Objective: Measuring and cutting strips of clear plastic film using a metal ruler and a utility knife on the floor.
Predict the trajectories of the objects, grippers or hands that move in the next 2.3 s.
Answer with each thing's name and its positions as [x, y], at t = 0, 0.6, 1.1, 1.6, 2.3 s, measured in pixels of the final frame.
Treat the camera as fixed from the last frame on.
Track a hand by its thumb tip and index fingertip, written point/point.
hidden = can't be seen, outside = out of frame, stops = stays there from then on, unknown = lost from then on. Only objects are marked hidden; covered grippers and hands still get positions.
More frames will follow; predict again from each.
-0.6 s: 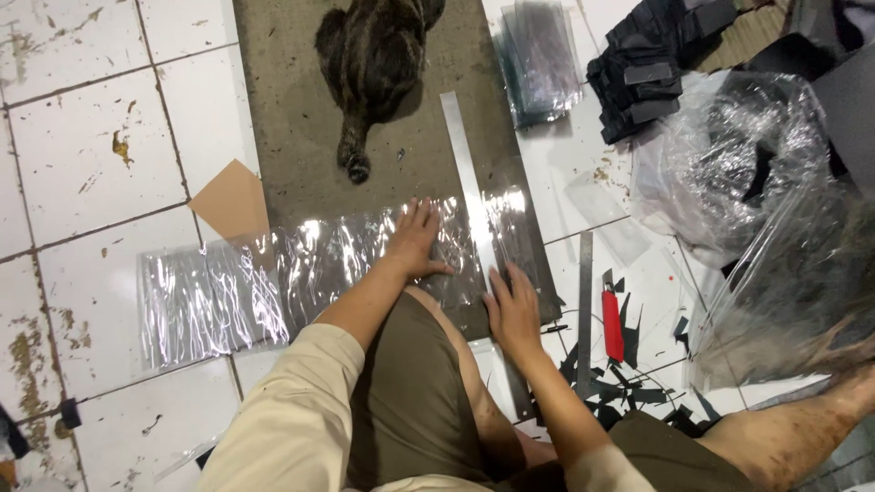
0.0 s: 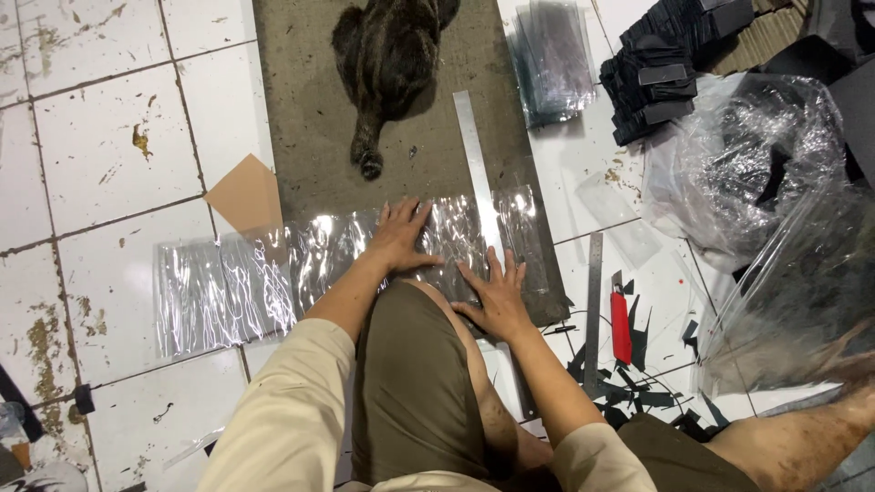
left hand: [446, 266]/[428, 204] [416, 281]/[406, 228] [347, 324]/[344, 294] [323, 316]/[297, 315] [366, 311]/[352, 301]
right hand: [453, 311]/[457, 264] [453, 291]/[464, 261] [460, 284]/[466, 251] [465, 297]/[466, 257] [469, 288]/[480, 255]

